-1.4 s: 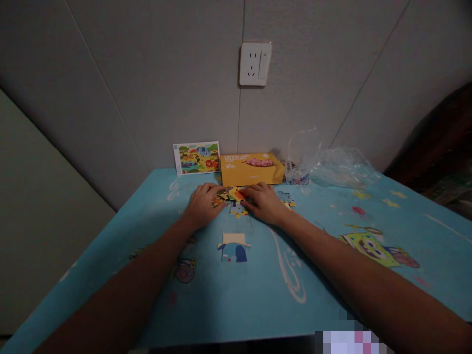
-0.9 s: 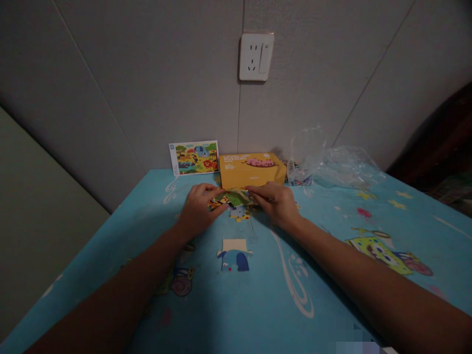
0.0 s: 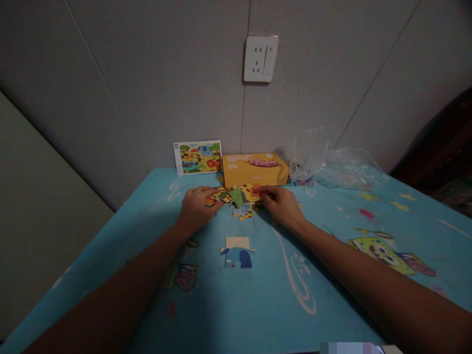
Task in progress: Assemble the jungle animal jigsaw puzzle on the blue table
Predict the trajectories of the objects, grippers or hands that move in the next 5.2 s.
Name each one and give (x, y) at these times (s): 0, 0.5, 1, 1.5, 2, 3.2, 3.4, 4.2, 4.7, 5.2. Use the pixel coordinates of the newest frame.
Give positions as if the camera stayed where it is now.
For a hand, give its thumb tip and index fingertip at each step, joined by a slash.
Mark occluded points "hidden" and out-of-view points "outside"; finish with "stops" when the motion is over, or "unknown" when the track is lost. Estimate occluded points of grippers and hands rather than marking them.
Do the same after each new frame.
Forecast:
green and yellow puzzle piece: (224, 197) (225, 185) (221, 199) hidden hidden hidden hidden hidden hidden hidden
gray and green puzzle piece: hidden hidden hidden hidden hidden hidden (248, 203) (250, 192) (246, 194) hidden
yellow patterned puzzle piece: hidden hidden hidden hidden hidden hidden hidden (209, 195) (212, 184) hidden
left hand: (220, 200)/(219, 192) (216, 189)/(218, 183) (224, 204)/(224, 190) (221, 203)/(219, 199) (227, 202)/(225, 200) (214, 194)/(213, 185) (217, 189)/(216, 179) (213, 198)/(206, 196) (206, 184)/(202, 183) (219, 190)/(223, 192)
right hand: (263, 195)/(255, 193) (246, 202)/(240, 188) (259, 198)/(254, 194) (249, 202)/(245, 200) (243, 202)/(241, 213) (256, 197)/(258, 202) (247, 202)/(246, 205) (260, 191)/(264, 200) (252, 196)/(250, 198) (251, 195)/(253, 206)

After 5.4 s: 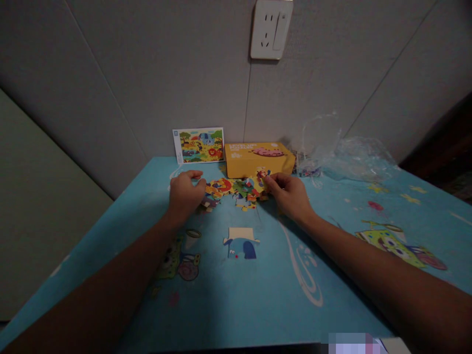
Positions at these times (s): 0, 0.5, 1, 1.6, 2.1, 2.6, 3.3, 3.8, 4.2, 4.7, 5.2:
orange and gray puzzle piece: hidden hidden hidden (213, 192) (203, 173) hidden hidden hidden hidden hidden hidden
cream and teal puzzle piece: hidden hidden hidden hidden hidden hidden (208, 201) (208, 201) (208, 201) (237, 213) (210, 198)
left hand: (203, 180)/(203, 175) (198, 175)/(194, 177) (225, 183)/(222, 184) (207, 188)/(205, 189) (197, 172)/(194, 167) (222, 188)/(214, 180) (204, 180)/(196, 185) (227, 198)/(220, 184) (204, 190)/(198, 184) (239, 199)/(234, 197) (208, 188)/(207, 177)
right hand: (264, 178)/(264, 188) (265, 179)/(270, 177) (257, 184)/(259, 196) (264, 180)/(272, 193) (258, 185)/(262, 194) unknown

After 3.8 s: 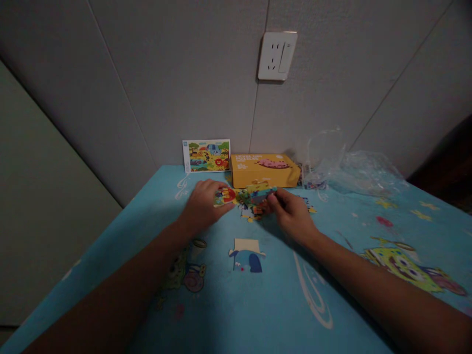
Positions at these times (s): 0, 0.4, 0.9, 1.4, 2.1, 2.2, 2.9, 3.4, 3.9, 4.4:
cream and teal puzzle piece: (214, 210) (214, 210) (243, 224) (215, 208) hidden hidden hidden hidden hidden hidden
blue elephant puzzle piece with yellow tabs: (249, 213) (249, 213) (249, 213) (249, 213) (244, 213) (244, 212) (244, 215) (244, 209) (248, 201) (245, 198)
left hand: (233, 208)/(226, 194) (211, 199)/(205, 193) (245, 210)/(240, 208) (214, 197)/(213, 187) (241, 223)/(244, 206) (238, 219)/(242, 203) (236, 218)/(240, 202) (234, 217)/(241, 196) (235, 204)/(237, 197) (231, 200)/(233, 195)
right hand: (267, 198)/(269, 209) (269, 189)/(275, 204) (248, 216)/(260, 229) (259, 202)/(262, 214) (257, 219)/(249, 201) (256, 221)/(249, 201) (253, 225)/(247, 206) (256, 216)/(250, 207) (257, 209)/(255, 203) (260, 208)/(255, 204)

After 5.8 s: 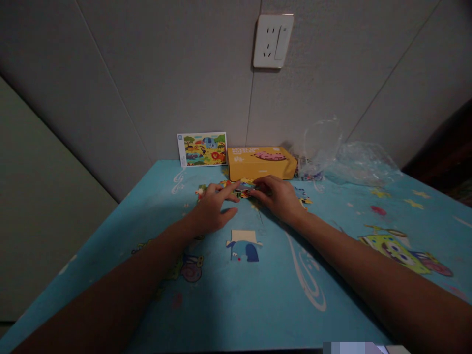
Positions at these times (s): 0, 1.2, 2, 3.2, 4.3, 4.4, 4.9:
green, yellow and red puzzle piece: hidden hidden hidden (230, 193) (226, 181) (222, 178) (216, 179)
left hand: (235, 208)/(242, 181) (232, 209)/(243, 184) (233, 212)/(239, 183) (226, 199)/(233, 193) (219, 182)/(221, 170) (216, 181)/(215, 165) (210, 178)/(206, 176)
right hand: (252, 190)/(253, 186) (252, 199)/(246, 184) (249, 192)/(241, 186) (264, 188)/(264, 186) (264, 192)/(263, 184) (264, 190)/(263, 184) (270, 188)/(266, 182)

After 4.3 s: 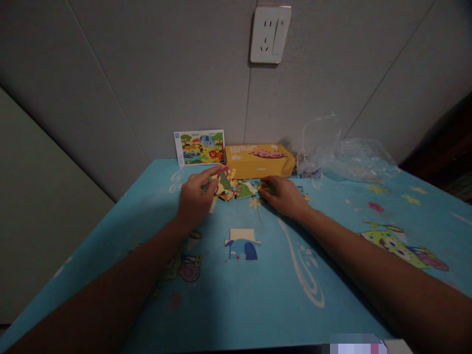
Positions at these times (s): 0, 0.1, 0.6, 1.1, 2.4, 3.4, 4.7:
green, yellow and red puzzle piece: (224, 179) (220, 177) (214, 177) (214, 185) hidden hidden hidden
left hand: (216, 180)/(219, 168) (214, 179)/(213, 163) (207, 177)/(204, 174) (209, 182)/(203, 190) (231, 203)/(230, 183) (224, 196)/(218, 178) (232, 201)/(224, 170)
right hand: (262, 190)/(261, 182) (262, 188)/(262, 182) (269, 186)/(265, 180) (256, 192)/(252, 185) (251, 195)/(248, 187) (255, 197)/(249, 181) (252, 187)/(257, 181)

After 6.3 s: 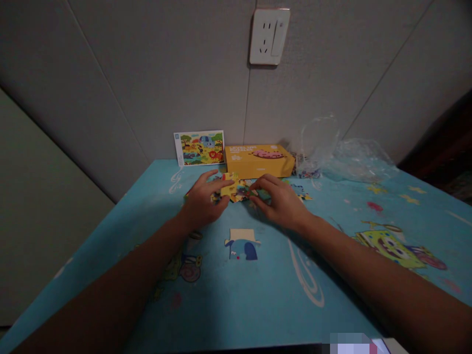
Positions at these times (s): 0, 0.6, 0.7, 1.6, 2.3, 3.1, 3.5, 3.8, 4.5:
light blue and yellow puzzle piece: hidden hidden hidden hidden hidden hidden hidden (264, 188) (251, 187)
left hand: (225, 195)/(231, 181) (217, 192)/(215, 181) (218, 192)/(216, 181) (233, 204)/(241, 184) (229, 199)/(225, 181) (229, 200)/(225, 182) (229, 200)/(225, 181) (229, 200)/(224, 180) (235, 196)/(235, 177)
right hand: (253, 196)/(252, 192) (260, 197)/(267, 183) (261, 196)/(268, 182) (257, 193)/(256, 182) (279, 192)/(285, 186) (273, 194)/(278, 179) (269, 195)/(279, 180) (264, 196)/(272, 176) (252, 201)/(257, 176)

